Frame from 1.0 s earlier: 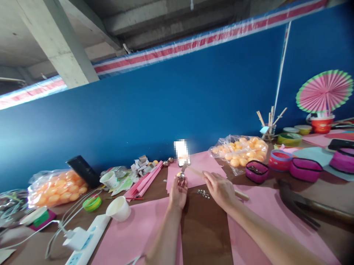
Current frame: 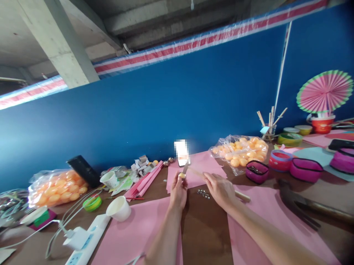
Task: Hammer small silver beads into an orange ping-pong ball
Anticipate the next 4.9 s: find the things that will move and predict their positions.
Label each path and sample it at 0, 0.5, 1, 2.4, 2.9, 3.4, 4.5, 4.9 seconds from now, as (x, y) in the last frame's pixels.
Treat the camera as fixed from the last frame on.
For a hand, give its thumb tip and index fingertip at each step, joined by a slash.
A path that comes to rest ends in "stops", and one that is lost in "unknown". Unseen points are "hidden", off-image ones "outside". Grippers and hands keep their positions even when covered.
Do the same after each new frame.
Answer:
orange ping-pong ball with silver studs: (182, 176) (184, 176) (181, 176) (186, 177) (187, 177) (189, 178) (193, 179) (194, 179)
small hammer with light wooden handle: (216, 183) (216, 182) (222, 177) stops
left hand: (181, 176)/(179, 171) (184, 177)/(180, 170) (181, 176)/(178, 172) (183, 176)/(184, 173) (184, 176)/(185, 173) (187, 178)/(186, 173) (194, 180)/(192, 174) (196, 180)/(194, 175)
right hand: (208, 178)/(204, 174) (208, 178)/(204, 173) (215, 174)/(210, 168) (202, 188)/(200, 190) (203, 188)/(202, 191) (203, 183)/(200, 183) (203, 179)/(201, 182) (202, 179)/(203, 182)

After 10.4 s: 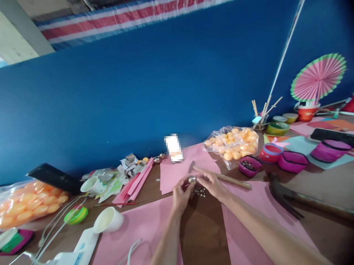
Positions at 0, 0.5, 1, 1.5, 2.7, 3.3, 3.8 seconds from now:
orange ping-pong ball with silver studs: (192, 180) (191, 183) (191, 182) (191, 181) (181, 177) (178, 176) (176, 176)
small hammer with light wooden handle: (219, 176) (219, 176) (219, 176) (219, 176) (213, 177) (211, 181) (211, 180)
left hand: (193, 184)/(191, 175) (189, 182)/(190, 176) (191, 183)/(191, 176) (190, 182)/(191, 176) (179, 177)/(178, 172) (174, 177)/(175, 172) (173, 177)/(175, 174)
right hand: (197, 179)/(197, 180) (196, 183)/(193, 178) (195, 184)/(191, 178) (194, 184)/(191, 178) (205, 175)/(200, 168) (203, 179)/(197, 171) (203, 179)/(197, 171)

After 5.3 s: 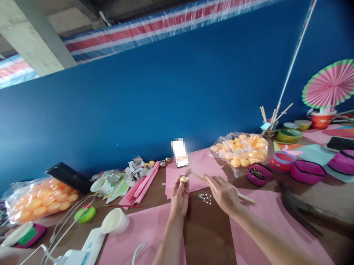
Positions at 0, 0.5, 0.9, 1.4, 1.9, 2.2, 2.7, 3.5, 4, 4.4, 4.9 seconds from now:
small hammer with light wooden handle: (220, 186) (219, 186) (219, 186) (219, 186) (220, 186) (219, 188) (219, 188) (226, 184) stops
right hand: (210, 183)/(205, 175) (210, 184)/(205, 176) (210, 184)/(205, 176) (210, 184)/(205, 177) (211, 183)/(206, 176) (210, 184)/(204, 177) (210, 185)/(204, 177) (214, 179)/(210, 174) (216, 180)/(211, 176) (210, 190)/(207, 192) (212, 192)/(210, 194)

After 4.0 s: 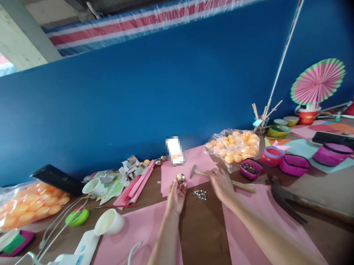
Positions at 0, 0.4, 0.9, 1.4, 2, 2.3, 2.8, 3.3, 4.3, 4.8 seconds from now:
orange ping-pong ball with silver studs: (181, 178) (181, 178) (182, 179) (184, 178) (188, 178) (190, 180) (193, 182) stops
left hand: (177, 179)/(179, 178) (178, 179)/(180, 178) (178, 179)/(180, 178) (180, 180)/(181, 179) (184, 181)/(183, 174) (188, 183)/(186, 174) (193, 185)/(190, 176) stops
right hand: (211, 176)/(206, 173) (204, 186)/(202, 188) (206, 188)/(205, 190) (202, 186)/(201, 188) (200, 181)/(200, 188) (200, 180)/(198, 180) (200, 180)/(200, 182) (199, 183)/(198, 184) stops

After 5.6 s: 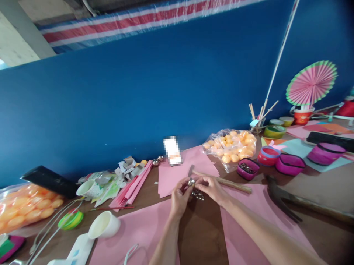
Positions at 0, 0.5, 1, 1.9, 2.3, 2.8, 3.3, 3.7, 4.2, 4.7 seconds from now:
right hand: (196, 184)/(197, 186) (196, 184)/(198, 185) (196, 185)/(198, 184) (195, 187)/(196, 183) (195, 185)/(192, 178) (194, 187)/(193, 180) (194, 189)/(193, 183) (194, 191)/(192, 181) stops

